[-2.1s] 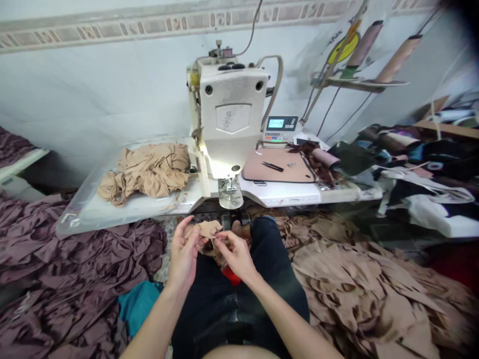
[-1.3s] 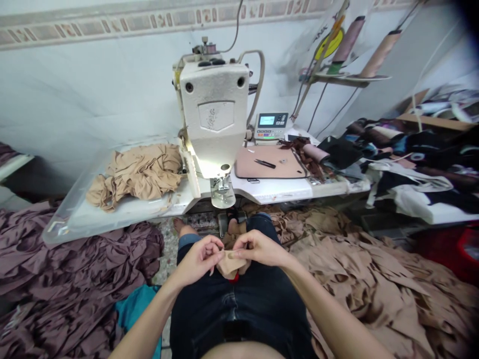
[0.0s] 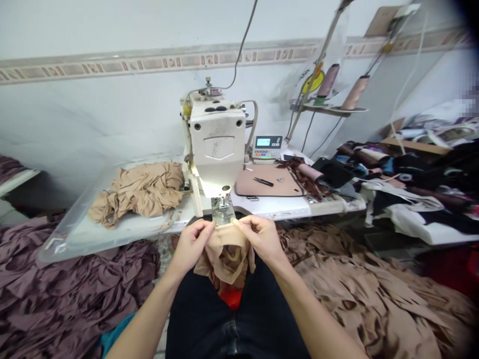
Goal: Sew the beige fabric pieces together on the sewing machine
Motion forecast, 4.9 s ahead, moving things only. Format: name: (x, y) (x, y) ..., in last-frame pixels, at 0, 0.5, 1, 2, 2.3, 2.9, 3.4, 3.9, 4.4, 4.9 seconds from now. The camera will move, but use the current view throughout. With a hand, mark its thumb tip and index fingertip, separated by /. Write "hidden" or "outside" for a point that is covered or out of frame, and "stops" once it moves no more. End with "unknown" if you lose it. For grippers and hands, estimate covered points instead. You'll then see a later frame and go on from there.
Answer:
beige fabric piece: (225, 255) (226, 238) (226, 235) (236, 275) (242, 308) (229, 267) (227, 252) (230, 235) (232, 251) (237, 248)
left hand: (214, 224)/(216, 234) (215, 210)/(208, 211) (210, 208)/(206, 211) (215, 252)/(214, 253) (239, 289)/(230, 292) (215, 249)/(222, 252) (217, 224)/(213, 233) (217, 206)/(209, 207) (194, 226)/(193, 226) (155, 227)/(153, 227)
right hand: (235, 221)/(237, 231) (239, 207)/(243, 218) (242, 211)/(244, 217) (232, 264)/(255, 274) (235, 291)/(245, 294) (237, 245)/(240, 257) (237, 222)/(239, 230) (238, 205)/(240, 214) (254, 253)/(257, 265) (264, 259)/(267, 268)

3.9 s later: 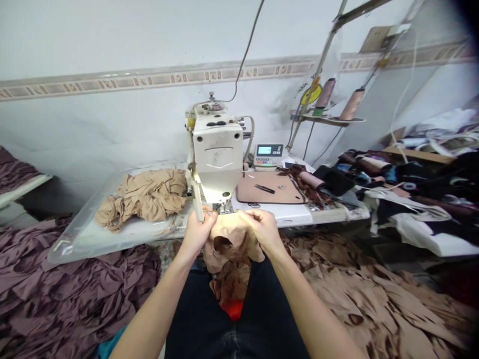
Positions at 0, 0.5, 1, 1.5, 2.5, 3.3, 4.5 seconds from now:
beige fabric piece: (231, 240) (233, 257) (237, 254) hidden hidden hidden hidden
beige fabric piece: hidden hidden hidden (112, 217) (209, 278) (238, 299) (227, 254)
left hand: (218, 212)/(211, 212) (196, 231)/(195, 231) (159, 231)/(157, 231) (115, 223)/(111, 230) (200, 257)/(198, 252) (227, 274)/(223, 298) (219, 231)/(217, 238)
right hand: (239, 211)/(241, 220) (254, 259)/(257, 272) (264, 266)/(267, 275) (295, 270)/(298, 271) (208, 294)/(207, 278) (230, 292)/(232, 290) (233, 228)/(240, 234)

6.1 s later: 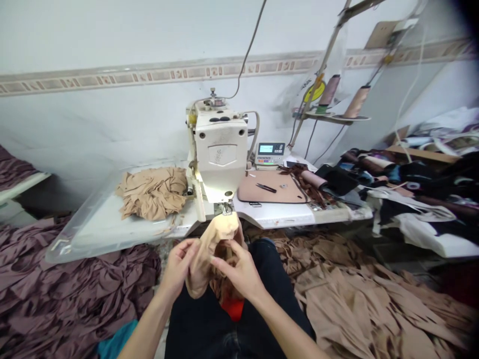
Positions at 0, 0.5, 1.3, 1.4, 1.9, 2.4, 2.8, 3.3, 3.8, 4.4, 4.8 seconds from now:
beige fabric piece: (212, 247) (245, 312) (230, 280) (231, 276) (231, 256) (235, 240) (234, 244) (243, 251) (333, 292) hidden hidden
beige fabric piece: hidden hidden hidden hidden hidden hidden hidden hidden hidden (217, 314) (230, 304)
left hand: (199, 244)/(202, 246) (234, 294)/(234, 285) (216, 259)/(224, 259) (215, 256)/(224, 257) (220, 228)/(215, 236) unknown
right hand: (211, 258)/(215, 245) (231, 313)/(257, 306) (241, 257)/(244, 269) (242, 253)/(245, 265) (242, 225)/(245, 233) (245, 212)/(247, 220) (253, 243)/(258, 256) (269, 256)/(274, 271) (336, 250)/(335, 250) (210, 317)/(213, 290) (236, 301)/(240, 297)

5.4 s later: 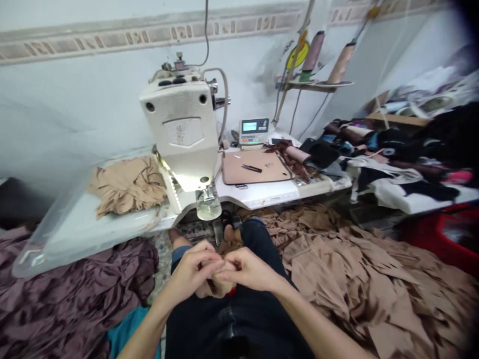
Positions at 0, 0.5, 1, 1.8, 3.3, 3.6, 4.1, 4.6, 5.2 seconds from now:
beige fabric piece: (216, 282) (240, 278) (222, 282) (211, 251) (210, 233) (197, 229) (220, 265) (225, 279) (216, 254)
left hand: (220, 261)/(222, 267) (226, 275)/(224, 276) (217, 265)/(217, 268) (196, 227)/(201, 232) (185, 218)/(184, 223) (176, 223)/(176, 228) (205, 257)/(203, 260) (219, 265)/(218, 268) (203, 235)/(207, 238)
right hand: (217, 277)/(233, 277) (230, 258)/(251, 265) (223, 265)/(228, 271) (216, 225)/(220, 235) (234, 218)/(234, 220) (211, 245)/(212, 241) (213, 270)/(235, 274) (227, 266)/(234, 273) (219, 231)/(220, 239)

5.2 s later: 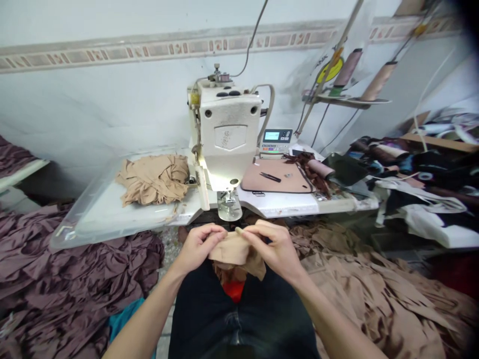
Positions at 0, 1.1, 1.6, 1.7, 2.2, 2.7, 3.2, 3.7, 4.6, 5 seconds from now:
beige fabric piece: (236, 253) (237, 231) (240, 240) (240, 240) hidden hidden hidden hidden hidden hidden
beige fabric piece: hidden hidden (165, 190) (167, 189) (176, 232) (231, 282) (237, 275) (232, 260) (234, 231) (232, 231)
left hand: (224, 233)/(227, 238) (213, 206)/(211, 208) (179, 196)/(176, 204) (180, 196)/(179, 200) (192, 235)/(187, 233) (223, 270)/(220, 269) (233, 261)/(231, 266) (219, 242)/(226, 245) (222, 203)/(215, 202) (218, 201)/(212, 204)
right hand: (242, 232)/(241, 240) (256, 219)/(257, 230) (264, 243)/(267, 258) (264, 252)/(266, 264) (299, 250)/(298, 256) (224, 270)/(225, 265) (242, 256)/(243, 265) (242, 239)/(242, 251) (244, 201)/(247, 213) (248, 206)/(249, 218)

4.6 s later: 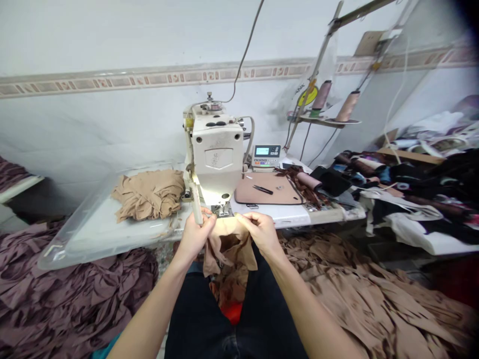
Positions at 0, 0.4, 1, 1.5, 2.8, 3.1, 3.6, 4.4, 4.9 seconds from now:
beige fabric piece: (228, 244) (226, 244) (213, 243) (238, 285) (230, 257) (230, 251) (230, 243) (241, 257) hidden
beige fabric piece: hidden hidden hidden hidden hidden hidden hidden (150, 203) (207, 258)
left hand: (217, 216)/(210, 215) (212, 215)/(207, 217) (197, 233)/(199, 236) (216, 262)/(215, 265) (218, 231)/(215, 239) (217, 221)/(209, 223) (215, 213)/(210, 218) (163, 209)/(161, 212) (205, 253)/(200, 247)
right hand: (237, 214)/(240, 226) (241, 219)/(243, 231) (214, 243)/(209, 250) (234, 285)/(246, 296) (240, 228)/(242, 236) (240, 221)/(242, 229) (243, 218)/(244, 227) (265, 263)/(271, 277) (278, 263)/(284, 278)

